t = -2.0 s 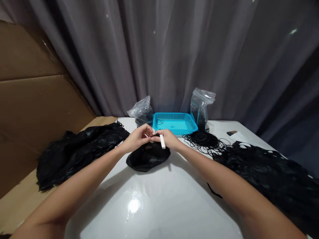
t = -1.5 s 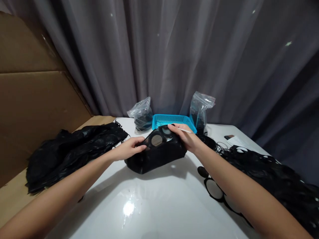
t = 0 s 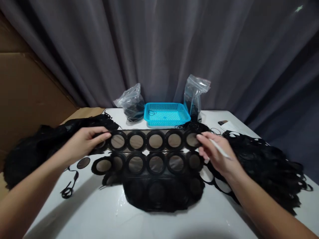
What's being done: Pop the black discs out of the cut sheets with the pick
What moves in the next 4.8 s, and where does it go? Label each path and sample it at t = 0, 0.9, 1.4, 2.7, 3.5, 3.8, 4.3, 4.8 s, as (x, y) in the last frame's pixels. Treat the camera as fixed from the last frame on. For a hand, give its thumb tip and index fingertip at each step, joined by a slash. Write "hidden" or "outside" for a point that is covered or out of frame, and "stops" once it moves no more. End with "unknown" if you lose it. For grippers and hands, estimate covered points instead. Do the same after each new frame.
black die-cut sheet: (156, 166) (148, 166) (143, 166) stops
white pick tool: (218, 148) (202, 184) (195, 152) (197, 140) (189, 142) (185, 147) (192, 135) (176, 142)
bunch of black discs: hidden hidden hidden (184, 140) (175, 143) (174, 144) (179, 136) (163, 145)
left hand: (112, 135)/(108, 141) (110, 160)/(116, 149) (171, 177)/(176, 165) (180, 182)/(182, 162) unknown
right hand: (197, 137)/(199, 141) (194, 176)/(199, 180) (181, 153)/(181, 154) (190, 139)/(191, 143) (180, 145)/(182, 148) (176, 148)/(177, 151) (183, 135)/(184, 139) (167, 146)/(169, 149)

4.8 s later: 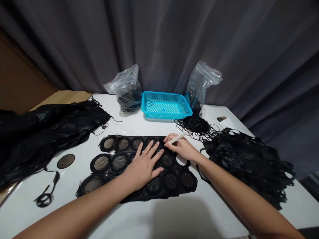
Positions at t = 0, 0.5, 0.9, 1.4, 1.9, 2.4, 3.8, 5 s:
white pick tool: (176, 139) (175, 143) (175, 140) (197, 131) (184, 157) (183, 157) (166, 158) (164, 139)
bunch of black discs: (162, 142) (162, 143) (161, 143) (182, 130) (165, 159) (165, 159) (148, 163) (148, 144)
right hand: (166, 143)/(169, 146) (165, 145)/(165, 148) (165, 145)/(165, 147) (184, 131)/(186, 136) (170, 160)/(174, 164) (169, 161)/(172, 165) (153, 164)/(156, 168) (152, 146)/(156, 149)

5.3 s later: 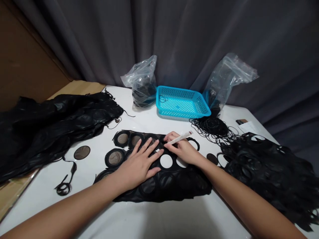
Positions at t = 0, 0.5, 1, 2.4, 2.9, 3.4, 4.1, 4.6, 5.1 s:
white pick tool: (179, 139) (207, 121) (163, 137) (165, 159) (160, 182) (149, 138) (146, 138) (161, 116) (130, 136)
bunch of black discs: (162, 141) (189, 124) (146, 142) (145, 162) (144, 162) (135, 140) (129, 144) (147, 124) (114, 144)
left hand: (159, 168)/(164, 151) (159, 170)/(163, 150) (143, 171)/(150, 152) (140, 190)/(150, 172) (140, 190)/(150, 172) (134, 172)/(136, 152) (132, 172)/(135, 153) (132, 171)/(134, 153) (118, 167)/(118, 151)
right hand: (165, 144)/(168, 148) (187, 122)/(186, 126) (151, 143)/(151, 145) (150, 165)/(151, 168) (152, 163)/(150, 167) (140, 138)/(140, 140) (134, 146)/(137, 149) (146, 120)/(146, 123) (119, 144)/(123, 147)

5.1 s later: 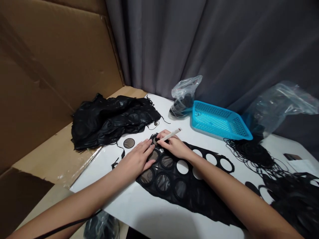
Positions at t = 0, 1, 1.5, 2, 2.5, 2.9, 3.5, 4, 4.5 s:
white pick tool: (169, 135) (191, 122) (166, 151) (165, 153) (188, 131) (184, 160) (182, 159) (215, 139) (186, 179)
bunch of black discs: (155, 139) (175, 125) (149, 155) (148, 156) (170, 136) (166, 161) (165, 162) (190, 142) (163, 181)
left hand: (155, 160)/(155, 146) (154, 157)/(155, 147) (149, 176)/(152, 164) (147, 176)/(151, 164) (147, 174)/(150, 164) (161, 186)/(167, 171) (159, 185)/(167, 171) (159, 184)/(166, 171) (161, 211)/(164, 195)
right hand: (159, 140)/(162, 144) (178, 121)/(178, 125) (153, 157)/(153, 159) (152, 158)/(156, 162) (172, 135)/(170, 138) (170, 163)/(170, 167) (169, 163)/(171, 167) (192, 139)/(192, 144) (169, 185)/(175, 192)

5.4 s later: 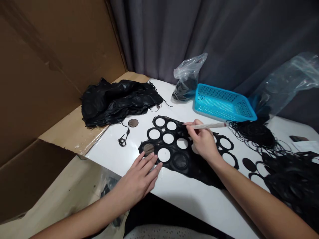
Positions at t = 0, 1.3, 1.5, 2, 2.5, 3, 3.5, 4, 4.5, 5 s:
white pick tool: (208, 126) (161, 150) (162, 148) (159, 153) (166, 140) (163, 145) (163, 145) (162, 147) (196, 116) (203, 158)
bunch of black discs: (182, 130) (144, 149) (144, 149) (144, 148) (146, 148) (145, 148) (145, 149) (144, 149) (171, 125) (178, 156)
left hand: (156, 175)/(163, 166) (145, 172)/(149, 160) (146, 171)/(150, 161) (144, 171)/(149, 162) (145, 153)/(143, 138) (142, 167)/(148, 159) (143, 169)/(149, 161) (142, 169)/(149, 161) (141, 168)/(147, 161) (172, 179)/(180, 169)
right hand: (184, 127)/(183, 131) (148, 154)/(151, 157) (149, 154)/(153, 157) (150, 148)/(147, 152) (152, 145)/(156, 150) (150, 152)/(155, 155) (150, 151)/(155, 156) (149, 153)/(153, 157) (175, 120)/(179, 128) (185, 160)/(188, 166)

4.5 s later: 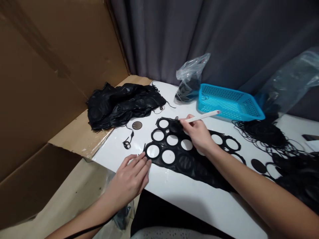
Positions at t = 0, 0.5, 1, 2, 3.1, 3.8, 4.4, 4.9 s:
white pick tool: (201, 117) (209, 159) (206, 166) (228, 167) (262, 180) (240, 183) (295, 191) (277, 183)
bunch of black discs: (175, 126) (184, 158) (183, 158) (200, 162) (221, 162) (217, 164) (248, 168) (242, 169)
left hand: (146, 170)/(152, 163) (178, 182)/(186, 171) (173, 179)/(184, 170) (187, 185)/(201, 174) (198, 187)/(213, 175) (201, 188)/(220, 179) (221, 193)/(239, 180) (218, 193)/(238, 184)
right hand: (179, 122)/(183, 129) (190, 162)/(194, 168) (188, 165)/(193, 170) (207, 166)/(210, 173) (235, 164)/(228, 164) (223, 175)/(222, 178) (265, 171)/(254, 168) (249, 177)/(251, 182)

